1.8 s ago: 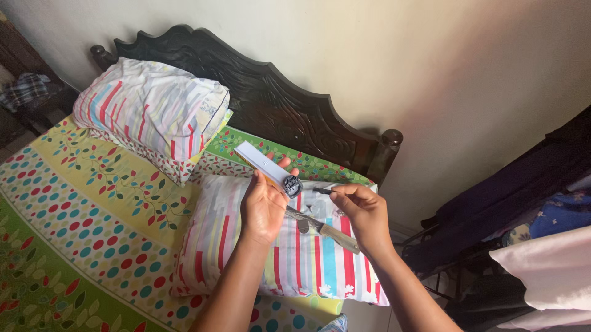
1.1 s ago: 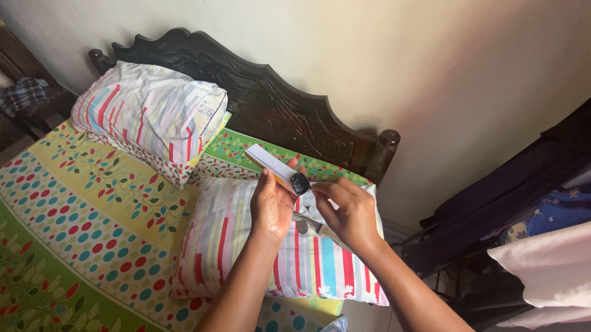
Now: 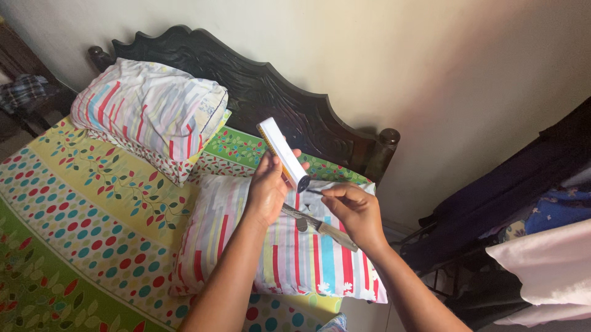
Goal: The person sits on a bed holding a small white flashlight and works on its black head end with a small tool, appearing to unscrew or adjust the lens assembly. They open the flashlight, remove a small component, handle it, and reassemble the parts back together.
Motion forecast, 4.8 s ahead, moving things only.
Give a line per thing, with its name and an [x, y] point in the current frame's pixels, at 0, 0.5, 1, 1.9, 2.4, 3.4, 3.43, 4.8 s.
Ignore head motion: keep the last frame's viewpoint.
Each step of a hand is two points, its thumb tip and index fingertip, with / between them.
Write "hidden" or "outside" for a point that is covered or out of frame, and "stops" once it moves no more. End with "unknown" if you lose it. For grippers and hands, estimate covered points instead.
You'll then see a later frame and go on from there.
small thin black tool: [316, 192] [315, 191] [321, 184] [316, 181] [319, 182] [316, 178] [316, 179] [315, 184]
left hand: [276, 156]/[284, 143] [287, 152]/[292, 137] [288, 158]/[294, 141] [279, 157]/[281, 142] [269, 157]/[273, 145] [273, 162]/[272, 149] [273, 162]/[272, 150] [272, 166]/[271, 143]
right hand: [326, 199]/[324, 194] [322, 197]/[321, 191] [326, 194]/[323, 188] [319, 192]/[317, 184] [327, 184]/[325, 185] [322, 177]/[319, 179] [322, 178]/[319, 179] [319, 183]/[319, 186]

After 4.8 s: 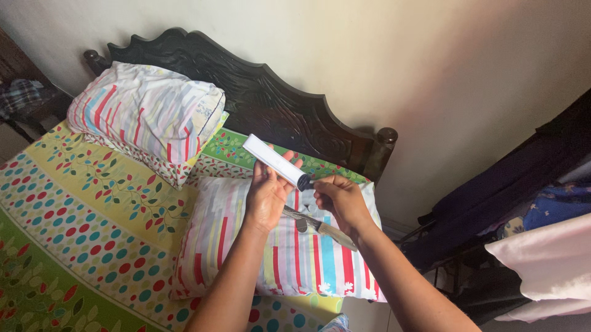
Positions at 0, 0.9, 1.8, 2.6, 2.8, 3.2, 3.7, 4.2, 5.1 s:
white and yellow flashlight with black head: [276, 162] [274, 162] [281, 161] [288, 154] [289, 156] [297, 160] [297, 150] [296, 158] [291, 153]
small thin black tool: [314, 184] [306, 186] [307, 185] [320, 180] [317, 183] [319, 191] [333, 182] [337, 189] [328, 187]
left hand: [270, 168]/[270, 145] [263, 162]/[275, 154] [268, 160]/[279, 153] [279, 155]/[285, 145] [278, 157]/[287, 148] [287, 161]/[293, 151] [289, 151]/[290, 141] [290, 158]/[281, 147] [288, 155]/[289, 147]
right hand: [318, 184]/[318, 187] [315, 195]/[314, 188] [312, 192]/[308, 185] [324, 186]/[322, 179] [320, 191]/[318, 183] [324, 198]/[320, 192] [342, 188]/[339, 184] [342, 196]/[339, 188] [333, 189]/[331, 183]

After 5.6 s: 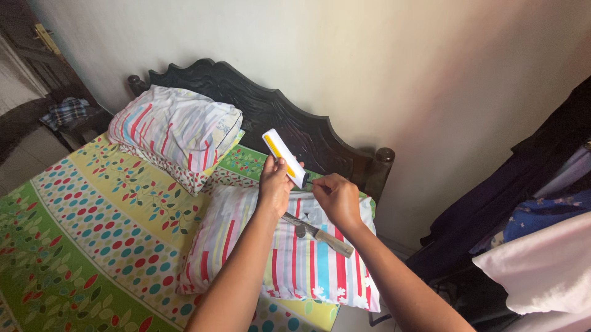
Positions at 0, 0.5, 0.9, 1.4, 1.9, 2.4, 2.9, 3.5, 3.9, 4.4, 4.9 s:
white and yellow flashlight with black head: [284, 158] [281, 158] [284, 159] [280, 157] [281, 160] [283, 162] [279, 162] [277, 164] stops
small thin black tool: [311, 184] [307, 181] [304, 187] [314, 187] [314, 177] [300, 178] [300, 177] [304, 178] [308, 171] [306, 173] [297, 173]
left hand: [283, 158]/[285, 151] [275, 158]/[282, 152] [276, 158]/[283, 151] [269, 156]/[278, 149] [274, 158]/[280, 155] [273, 159]/[283, 157] [268, 161]/[273, 154] [269, 162]/[264, 154] [262, 163]/[270, 157] [266, 165]/[277, 163] [264, 163]/[276, 159]
right hand: [316, 188]/[316, 182] [311, 184]/[311, 181] [308, 191]/[308, 188] [325, 191]/[322, 190] [324, 182]/[321, 178] [304, 184]/[304, 177] [302, 180]/[303, 177] [307, 181]/[308, 180] [317, 172]/[316, 173] [314, 175]/[314, 172] [301, 177]/[302, 173]

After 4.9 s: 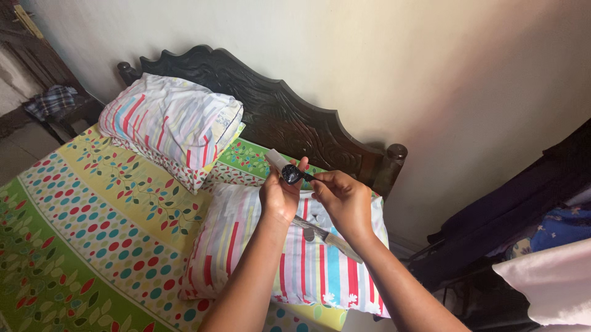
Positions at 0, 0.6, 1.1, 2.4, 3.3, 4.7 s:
white and yellow flashlight with black head: [282, 166] [281, 161] [279, 160] [283, 164] [284, 162] [278, 148]
small thin black tool: [311, 178] [310, 179] [308, 184] [313, 185] [316, 194] [315, 170]
left hand: [271, 163]/[283, 159] [268, 160]/[272, 148] [268, 161]/[260, 150] [272, 163]/[267, 152] [274, 164]/[270, 148] [266, 147]/[266, 136]
right hand: [316, 183]/[316, 178] [321, 175]/[317, 179] [315, 182]/[313, 184] [315, 184]/[315, 187] [323, 188]/[324, 191] [319, 180]/[317, 171]

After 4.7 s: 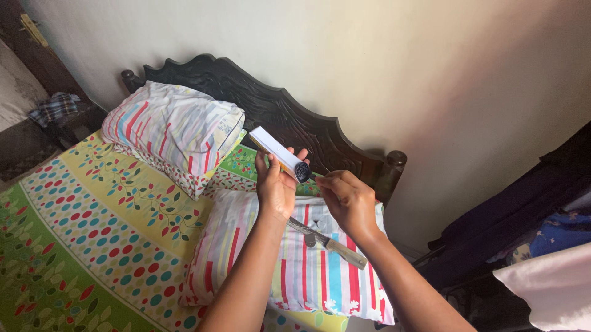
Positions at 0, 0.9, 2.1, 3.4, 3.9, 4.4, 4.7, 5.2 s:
white and yellow flashlight with black head: [280, 154] [282, 145] [292, 146] [285, 148] [290, 150] [288, 153] [280, 156] [285, 157]
small thin black tool: [317, 176] [311, 183] [314, 181] [313, 182] [314, 182] [312, 187] [323, 183] [313, 184]
left hand: [269, 154]/[268, 142] [278, 146]/[265, 133] [293, 147]/[280, 129] [283, 152]/[269, 134] [288, 154]/[275, 135] [283, 154]/[274, 136] [270, 155]/[267, 142] [277, 154]/[274, 143]
right hand: [321, 186]/[319, 177] [320, 192]/[318, 187] [322, 186]/[320, 180] [322, 183]/[322, 186] [320, 181]/[319, 186] [320, 187]/[318, 190] [332, 183]/[331, 184] [316, 189]/[313, 183]

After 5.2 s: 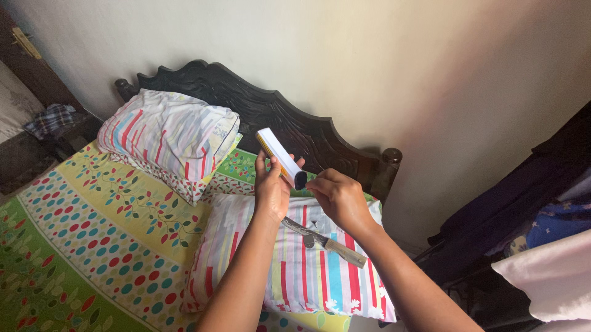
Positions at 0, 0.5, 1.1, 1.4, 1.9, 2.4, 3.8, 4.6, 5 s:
small thin black tool: [308, 184] [312, 182] [311, 185] [310, 184] [308, 186] [320, 185] [308, 187] [311, 187] [326, 179]
left hand: [272, 156]/[268, 146] [280, 157]/[272, 141] [283, 157]/[276, 140] [285, 157]/[278, 139] [285, 157]/[277, 140] [278, 157]/[268, 142] [270, 159]/[268, 145] [275, 158]/[271, 144] [267, 161]/[267, 150]
right hand: [312, 189]/[308, 183] [320, 186]/[314, 179] [317, 189]/[313, 182] [319, 187]/[314, 181] [316, 190]/[310, 184] [326, 189]/[324, 183] [312, 192]/[310, 186] [317, 192]/[314, 186] [337, 186]/[336, 179]

